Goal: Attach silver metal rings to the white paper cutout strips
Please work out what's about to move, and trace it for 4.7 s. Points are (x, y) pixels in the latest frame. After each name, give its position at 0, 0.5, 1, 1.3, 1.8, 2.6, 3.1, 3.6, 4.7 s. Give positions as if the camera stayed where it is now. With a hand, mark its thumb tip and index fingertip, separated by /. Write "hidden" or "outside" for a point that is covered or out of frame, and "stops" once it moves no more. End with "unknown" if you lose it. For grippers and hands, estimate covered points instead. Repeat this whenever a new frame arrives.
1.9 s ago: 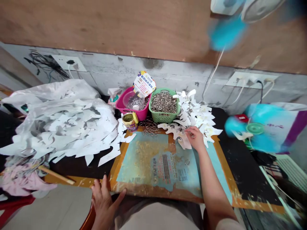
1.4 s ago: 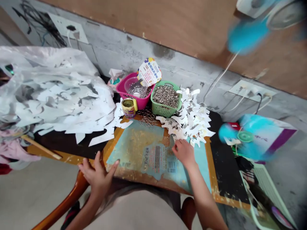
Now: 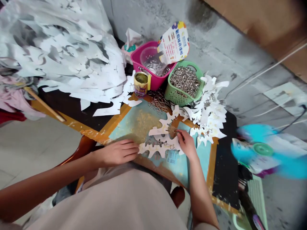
white paper cutout strip with rings: (160, 148) (156, 150) (156, 152) (155, 151) (154, 152) (155, 151) (153, 151) (154, 151) (206, 87)
white paper cutout strip with rings: (166, 125) (175, 121) (175, 115) stops
left hand: (130, 154)/(138, 157) (126, 156)/(132, 158) (127, 161)/(132, 154) (136, 159)/(142, 155) (141, 153)/(146, 151) (142, 157)/(148, 152) (138, 157)/(147, 151) (131, 159)/(141, 147) (124, 143)/(117, 153)
right hand: (179, 134)/(176, 131) (194, 131)/(190, 134) (183, 139)/(182, 131) (172, 156)/(166, 148) (164, 154)/(161, 144) (150, 158)/(148, 154) (158, 155)/(156, 147) (145, 156)/(142, 146) (213, 93)/(212, 90)

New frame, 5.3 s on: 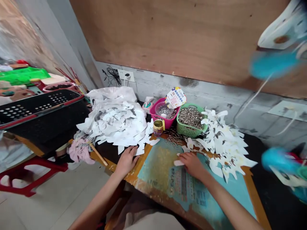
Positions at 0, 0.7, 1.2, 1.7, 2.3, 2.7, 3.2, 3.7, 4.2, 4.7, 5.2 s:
white paper cutout strip with rings: (182, 160) (222, 134) hidden hidden hidden hidden hidden hidden hidden hidden hidden
plain white paper cutout strip: (141, 149) (143, 147) (159, 156) (163, 166) (151, 170) stops
wooden glue brush: (98, 153) (98, 153) (98, 153) (98, 153) (98, 153) (98, 155) (98, 154) (100, 155) (107, 163) (193, 134) (168, 113)
left hand: (138, 155)/(138, 147) (140, 154)/(141, 152) (158, 178)/(160, 174) (163, 191)/(167, 188) (96, 152)/(91, 154) (81, 138)/(83, 134) (89, 138)/(85, 135) (89, 138)/(86, 134) (90, 138)/(86, 134) (80, 138)/(71, 136) (77, 133)/(60, 130)
right hand: (184, 164)/(176, 159) (222, 136)/(240, 129) (210, 185)/(205, 174) (183, 143)/(180, 138) (152, 144)/(149, 144) (99, 164)/(105, 158) (100, 161)/(101, 156) (103, 165)/(105, 160) (118, 179)/(119, 177) (197, 139)/(190, 133) (164, 110)/(163, 117)

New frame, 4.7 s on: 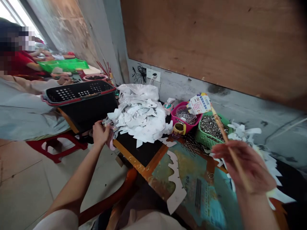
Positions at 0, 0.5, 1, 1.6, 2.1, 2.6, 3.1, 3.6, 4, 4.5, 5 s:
plain white paper cutout strip: (176, 180) (176, 180) (176, 180) (179, 176) (178, 174) (179, 175) (179, 174) (179, 174) (179, 174) (181, 173) (180, 171)
wooden glue brush: (229, 147) (195, 118) (206, 117) (221, 165) (211, 164) (212, 163) (209, 166) (210, 170) (216, 182) (209, 122) (219, 125)
left hand: (108, 125)/(102, 121) (108, 120)/(96, 114) (160, 159)/(163, 154) (171, 167)/(174, 157) (173, 168)/(174, 155) (175, 177)/(174, 156) (174, 179)/(174, 155) (175, 181)/(174, 155) (176, 178)/(174, 153) (176, 150)/(175, 150) (171, 163)/(172, 160)
right hand: (236, 153)/(226, 145) (193, 115)/(190, 121) (203, 113)/(200, 118) (226, 163)/(226, 160) (210, 165)/(207, 164) (211, 161)/(208, 161) (209, 162)/(206, 162) (210, 168)/(207, 169) (216, 177)/(214, 180) (201, 119)/(201, 123) (217, 118)/(215, 125)

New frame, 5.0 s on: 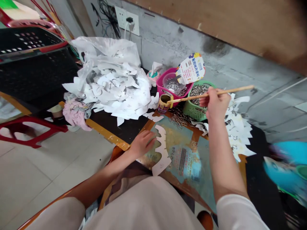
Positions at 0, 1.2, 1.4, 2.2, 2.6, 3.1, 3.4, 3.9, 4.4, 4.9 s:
wooden glue brush: (210, 95) (194, 144) (195, 147) (199, 154) (202, 155) (199, 154) (195, 147) (196, 137) (190, 90) (212, 112)
left hand: (155, 139)/(157, 136) (161, 169)/(161, 158) (162, 169)/(161, 158) (162, 173)/(162, 159) (163, 174)/(161, 160) (163, 174)/(161, 160) (163, 174)/(162, 159) (162, 173)/(161, 159) (162, 167)/(161, 159) (160, 162)/(159, 158)
right hand: (210, 86)/(206, 95) (194, 142)/(193, 144) (196, 144)/(195, 146) (199, 151)/(199, 153) (203, 151)/(203, 153) (200, 149)/(199, 150) (196, 143)/(196, 145) (197, 135)/(196, 135) (177, 89)/(181, 95) (206, 107)/(208, 114)

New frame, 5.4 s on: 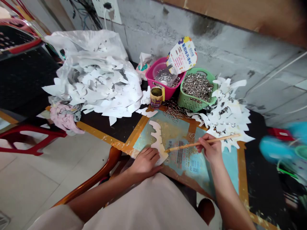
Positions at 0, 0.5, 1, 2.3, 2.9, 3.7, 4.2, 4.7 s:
wooden glue brush: (202, 142) (194, 137) (188, 135) (208, 89) (206, 85) (190, 123) (194, 124) (192, 126)
left hand: (163, 166)/(159, 159) (162, 166)/(160, 160) (154, 137)/(155, 134) (153, 136)/(155, 130) stops
right hand: (199, 138)/(201, 143) (192, 133)/(193, 137) (185, 135)/(184, 134) (195, 84)/(194, 85) (195, 83)/(192, 85) (184, 121)/(183, 124) (187, 123)/(186, 125) (188, 123)/(187, 125)

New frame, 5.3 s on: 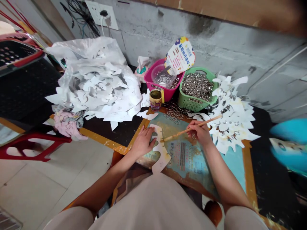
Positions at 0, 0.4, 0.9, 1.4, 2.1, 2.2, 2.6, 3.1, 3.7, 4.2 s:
plain white paper cutout strip: (161, 147) (161, 147) (161, 147) (161, 144) (162, 141) (167, 142) (205, 159) (212, 158) (221, 163) (221, 163)
wooden glue brush: (191, 128) (195, 125) (201, 126) (203, 164) (204, 166) (203, 166) (224, 172) (247, 176) (256, 194) (279, 218)
left hand: (155, 138)/(156, 132) (155, 139)/(156, 132) (155, 139)/(156, 132) (155, 167)/(155, 169) (161, 164)/(162, 166) (174, 165)/(175, 167) (194, 149)/(195, 149) (195, 132)/(197, 134) (226, 154)/(227, 155) (225, 152)/(225, 152)
right hand: (190, 127)/(189, 129) (191, 123)/(189, 126) (198, 124)/(195, 121) (197, 162)/(192, 155) (198, 164)/(195, 160) (189, 166)/(195, 162) (218, 176)/(215, 171) (241, 179)/(236, 172) (250, 191)/(248, 179) (277, 208)/(258, 195)

